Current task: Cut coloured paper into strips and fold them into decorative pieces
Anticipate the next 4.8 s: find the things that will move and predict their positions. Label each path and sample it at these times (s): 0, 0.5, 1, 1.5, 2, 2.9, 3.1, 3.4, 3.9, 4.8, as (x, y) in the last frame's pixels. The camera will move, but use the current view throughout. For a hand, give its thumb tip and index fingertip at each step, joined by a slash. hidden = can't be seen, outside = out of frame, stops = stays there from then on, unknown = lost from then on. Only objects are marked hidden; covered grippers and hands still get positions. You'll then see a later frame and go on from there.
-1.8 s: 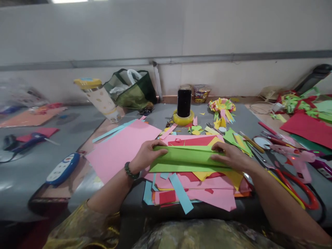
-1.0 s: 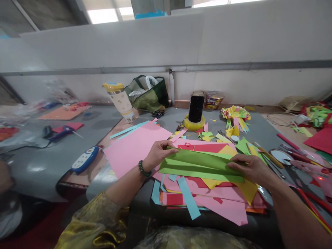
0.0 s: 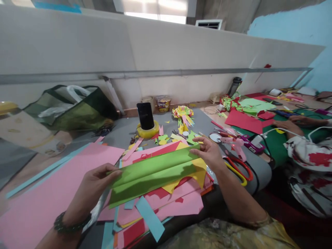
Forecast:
left hand: (126, 170)/(118, 177) (126, 170)/(118, 178) (126, 169)/(117, 178) (127, 172)/(121, 179) (129, 172)/(123, 180) (145, 187)/(155, 178) (154, 200)/(161, 176) (153, 205)/(160, 177) (151, 210)/(159, 179) (136, 217)/(135, 189)
right hand: (188, 150)/(191, 142) (189, 149)/(193, 147) (188, 149)/(193, 149) (185, 151)/(191, 152) (183, 153)/(189, 155) (188, 159)/(179, 161) (181, 166)/(168, 165) (170, 180)/(162, 178) (189, 173)/(185, 175) (154, 187)/(146, 186)

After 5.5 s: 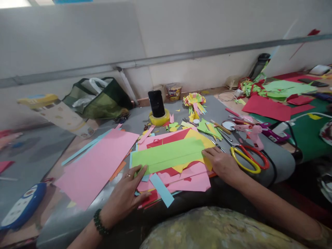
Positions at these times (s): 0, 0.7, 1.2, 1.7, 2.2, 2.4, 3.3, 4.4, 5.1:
green paper sheet: (167, 156) (177, 151) (166, 150) (165, 153) (163, 154) (164, 154) (168, 153) (182, 149) (182, 151)
slim metal craft knife: (216, 144) (219, 146) (230, 149) (220, 154) (218, 156) (218, 157) (207, 156) (205, 153) (200, 156)
left hand: (149, 190)/(148, 167) (181, 160)/(178, 148) (186, 155)/(185, 148) (188, 155)/(194, 142) (191, 154)/(195, 145) unknown
right hand: (211, 158)/(201, 155) (223, 151)/(224, 154) (234, 153)/(232, 155) (226, 156)/(222, 157) (227, 158)/(223, 160) (224, 157)/(220, 160) (212, 156)/(209, 158) (210, 152)/(207, 155) (207, 155)/(203, 157)

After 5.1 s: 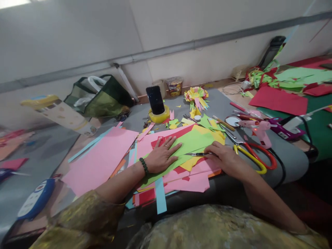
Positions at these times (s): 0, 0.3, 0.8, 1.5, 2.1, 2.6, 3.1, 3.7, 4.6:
green paper sheet: (182, 149) (183, 148) (177, 150) (177, 149) (176, 149) (173, 151) (172, 146) (161, 156) (161, 156)
narrow green paper strip: hidden hidden hidden hidden hidden (177, 161) (176, 152) (165, 166) (165, 166)
slim metal craft knife: (200, 154) (193, 158) (187, 159) (173, 165) (151, 177) (225, 142) (214, 143) (205, 146) (205, 146)
yellow paper offcut: (206, 144) (206, 144) (206, 144) (206, 144) (200, 155) (220, 150) (211, 151) stops
left hand: (179, 156)/(183, 144) (179, 157)/(182, 144) (166, 154)/(173, 145) unknown
right hand: (208, 153)/(204, 155) (201, 155)/(198, 157) (197, 156)/(193, 159) (183, 162)/(182, 163) (168, 169)/(168, 172) (235, 148)/(231, 147) (217, 149)/(213, 150) (180, 160)/(177, 159) (183, 159)/(183, 163)

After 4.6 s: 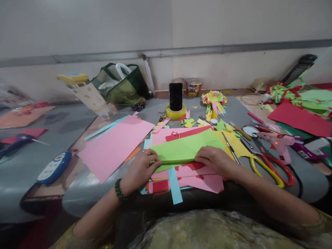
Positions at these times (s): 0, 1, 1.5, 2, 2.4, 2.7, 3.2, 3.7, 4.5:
narrow green paper strip: (177, 161) (176, 154) (178, 152) (177, 152) (177, 151) (179, 148) (179, 148) (185, 146) (179, 148)
left hand: (161, 160)/(160, 166) (154, 155)/(151, 158) (152, 152)/(149, 154) (148, 150)/(147, 154) (150, 150)/(142, 154) (152, 153)/(143, 154) (149, 150)/(142, 152) (148, 151)/(144, 153) (150, 157)/(159, 156)
right hand: (197, 158)/(196, 162) (201, 151)/(202, 156) (204, 151)/(206, 155) (202, 150)/(206, 155) (205, 152)/(212, 151) (213, 146)/(216, 141) (217, 143)/(222, 142) (215, 142)/(220, 139) (211, 145)/(201, 141)

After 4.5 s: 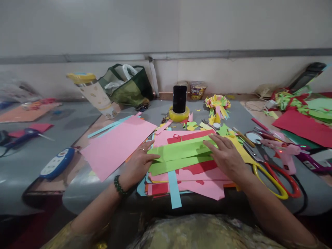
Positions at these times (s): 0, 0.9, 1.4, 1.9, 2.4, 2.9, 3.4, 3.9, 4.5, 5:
narrow green paper strip: (181, 150) (183, 151) (186, 151) (184, 154) (178, 154) (176, 155) (175, 154) (175, 155) (176, 154) (179, 154)
left hand: (151, 157)/(160, 157) (175, 158)/(176, 163) (182, 156)/(183, 159) (176, 156)/(177, 160) (162, 157)/(161, 162) (158, 157)/(156, 162) (158, 155)/(152, 161) (157, 156)/(152, 161) (159, 161)/(175, 159) (168, 168)/(172, 165)
right hand: (213, 149)/(203, 144) (194, 156)/(192, 160) (189, 157)/(187, 160) (192, 156)/(192, 160) (193, 156)/(196, 161) (192, 156)/(194, 161) (193, 156)/(195, 161) (194, 156)/(196, 161) (192, 156)/(194, 156) (193, 156)/(194, 157)

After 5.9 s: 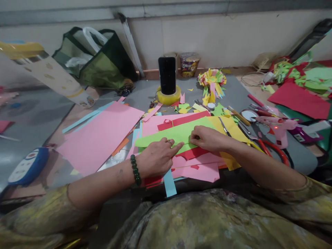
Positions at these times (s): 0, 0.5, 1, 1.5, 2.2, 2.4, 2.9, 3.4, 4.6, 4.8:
left hand: (169, 156)/(181, 144) (170, 155)/(184, 143) (172, 154)/(187, 143) (171, 155)/(188, 142) (185, 156)/(193, 142) (190, 155)/(197, 141) (192, 154)/(196, 143) (192, 154)/(195, 144) (206, 175)/(203, 144) (202, 177)/(198, 145)
right hand: (191, 141)/(195, 148) (194, 140)/(197, 146) (199, 140)/(202, 146) (205, 140)/(206, 145) (205, 140)/(204, 144) (204, 139)/(204, 144) (209, 139)/(208, 144) (209, 138)/(210, 141) (213, 137)/(211, 140) (213, 138)/(210, 139)

